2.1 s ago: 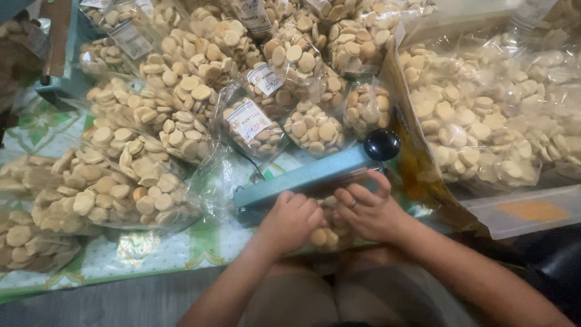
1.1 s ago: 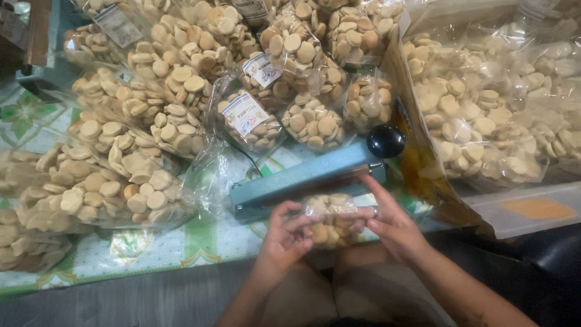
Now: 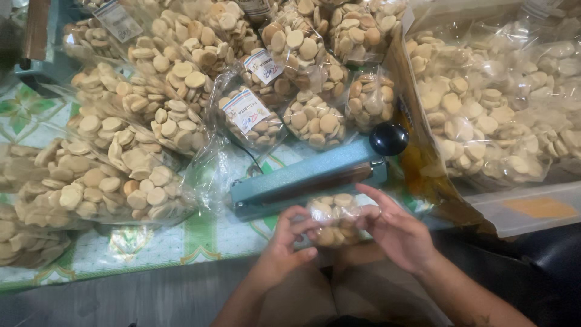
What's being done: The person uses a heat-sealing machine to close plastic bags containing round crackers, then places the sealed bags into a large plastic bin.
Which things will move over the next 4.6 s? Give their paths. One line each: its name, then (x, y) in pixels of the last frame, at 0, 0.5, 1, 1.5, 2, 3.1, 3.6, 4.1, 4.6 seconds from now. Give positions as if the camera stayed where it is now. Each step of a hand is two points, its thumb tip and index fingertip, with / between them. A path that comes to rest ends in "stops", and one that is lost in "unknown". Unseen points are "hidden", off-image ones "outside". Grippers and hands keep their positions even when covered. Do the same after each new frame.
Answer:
clear bag of round crackers: (333, 221) (335, 223) (312, 14) hidden hidden hidden hidden hidden hidden
clear bag of round crackers: hidden hidden hidden outside hidden (339, 215) (338, 215) (346, 224) (348, 225)
left hand: (317, 254)/(308, 213) (321, 263)/(314, 220) outside (297, 110)/(295, 86) (289, 213)/(284, 188) (345, 252)/(304, 195) (337, 261)/(302, 188) (349, 262)/(310, 188) (340, 261)/(315, 191)
right hand: (387, 212)/(358, 188) (375, 217)/(363, 196) (443, 245)/(433, 210) outside outside (371, 233)/(381, 177) (378, 202)/(368, 176) (377, 206)/(369, 193) (394, 194)/(386, 188)

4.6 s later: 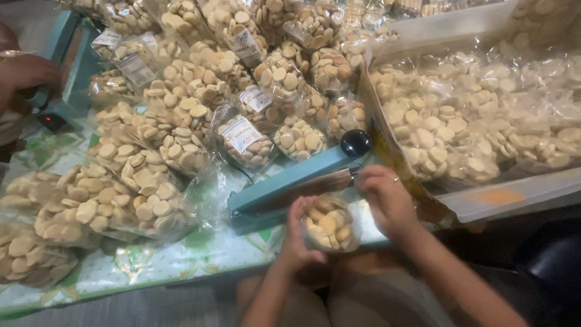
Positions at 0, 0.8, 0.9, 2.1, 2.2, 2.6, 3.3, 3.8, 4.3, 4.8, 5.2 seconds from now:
left hand: (324, 259)/(300, 199) (305, 209)/(310, 208) (306, 210)/(310, 210) (335, 252)/(320, 218) (331, 246)/(319, 221) (333, 252)/(315, 239) (331, 248)/(316, 235) (327, 235)/(321, 230) (326, 228)/(325, 218) (329, 222)/(310, 204) (330, 217)/(315, 198)
right hand: (365, 193)/(358, 188) (342, 202)/(339, 200) (346, 196)/(343, 195) (344, 251)/(342, 212) (344, 249)/(347, 220) (349, 247)/(354, 239) (353, 248)/(358, 242) (351, 240)/(354, 234) (348, 226)/(346, 221) (344, 219)/(340, 216) (346, 223)/(353, 205)

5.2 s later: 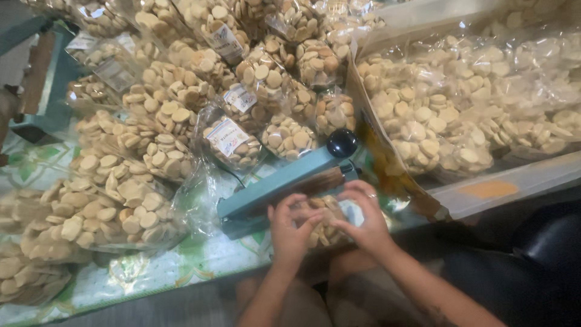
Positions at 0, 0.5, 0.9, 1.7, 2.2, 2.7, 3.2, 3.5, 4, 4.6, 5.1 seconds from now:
left hand: (320, 215)/(305, 197) (322, 218)/(309, 208) (302, 224)/(307, 221) (306, 213)/(299, 215) (314, 215)/(309, 212) (293, 222)/(296, 224) (316, 223)/(313, 215) (311, 219)/(289, 204) (316, 217)/(312, 213) (297, 216)/(302, 212) (294, 228)/(305, 222)
right hand: (337, 220)/(343, 201) (332, 223)/(334, 211) (334, 216)/(335, 212) (330, 212)/(329, 207) (331, 225)/(330, 214) (331, 221)/(326, 216) (330, 220)/(324, 212) (328, 216)/(325, 213) (330, 216)/(328, 212) stops

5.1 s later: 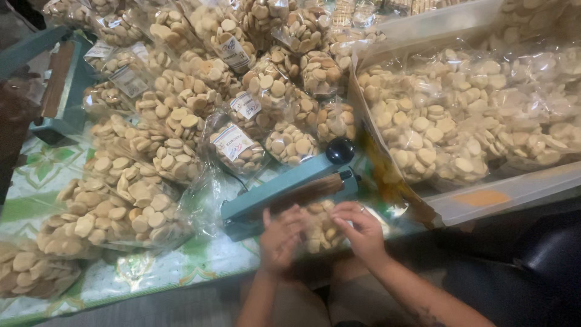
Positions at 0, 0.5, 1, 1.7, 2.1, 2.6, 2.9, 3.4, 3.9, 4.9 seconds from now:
left hand: (295, 232)/(306, 227) (312, 226)/(311, 224) (318, 229)/(313, 224) (293, 232)/(299, 234) (298, 232)/(311, 219) (300, 218)/(304, 219) (313, 250)/(310, 222) (310, 229)/(307, 225) (314, 225)/(308, 220) (317, 221)/(309, 218)

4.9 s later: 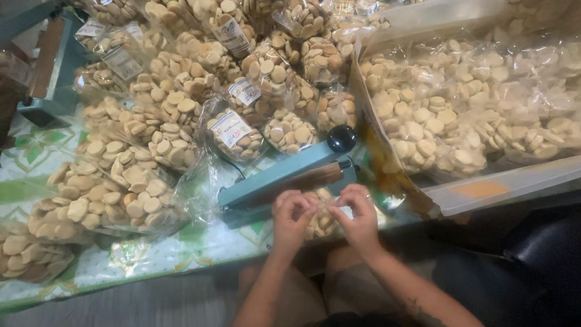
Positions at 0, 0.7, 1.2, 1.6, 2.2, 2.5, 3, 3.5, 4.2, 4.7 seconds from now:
clear bag of round crackers: (320, 216) (319, 217) (320, 212) (324, 229) (325, 222) (328, 228) (326, 238) (327, 242) (326, 240) (324, 237)
blue heat sealer with black knob: (287, 179) (287, 179) (287, 179) (287, 179) (287, 179) (287, 179) (287, 167) (279, 164) (290, 186) (294, 189)
left hand: (315, 209)/(307, 206) (313, 210)/(310, 205) (298, 212)/(301, 213) (294, 194)/(294, 195) (269, 170)/(267, 166) (302, 183)/(305, 180) (303, 185)/(307, 184) (307, 184)/(311, 183) (308, 182)/(312, 181) (305, 185)/(307, 184)
right hand: (330, 210)/(340, 202) (331, 208)/(330, 203) (334, 212)/(335, 210) (324, 189)/(325, 183) (318, 183)/(322, 166) (321, 182)/(324, 174) (360, 145)/(362, 134) (298, 148)/(315, 144) (314, 159)/(327, 157) (313, 162)/(325, 161)

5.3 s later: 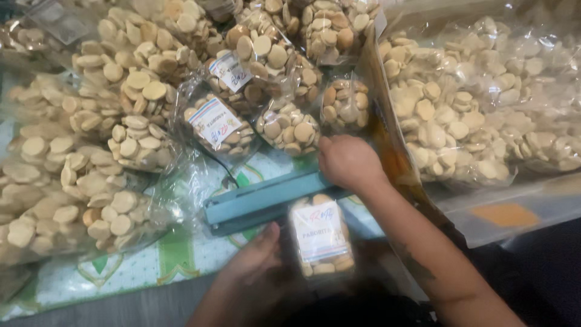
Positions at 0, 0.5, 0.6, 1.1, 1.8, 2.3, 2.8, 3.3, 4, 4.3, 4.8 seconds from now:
left hand: (275, 223)/(283, 221) (303, 227)/(306, 218) (305, 229)/(307, 215) (305, 228)/(311, 216) (308, 224)/(312, 220) (320, 260)/(292, 206) (313, 243)/(308, 225) (309, 230)/(303, 227) (297, 233)/(300, 226) (295, 232)/(297, 224) (302, 229)/(295, 229)
right hand: (323, 155)/(329, 152) (323, 152)/(330, 152) (324, 152)/(329, 152) (326, 155)/(328, 152) (330, 158)/(328, 154) (334, 228)/(335, 227) (328, 233)/(327, 226) (327, 223)/(323, 214) (325, 228)/(319, 221) (346, 220)/(343, 216) (343, 218)/(345, 213)

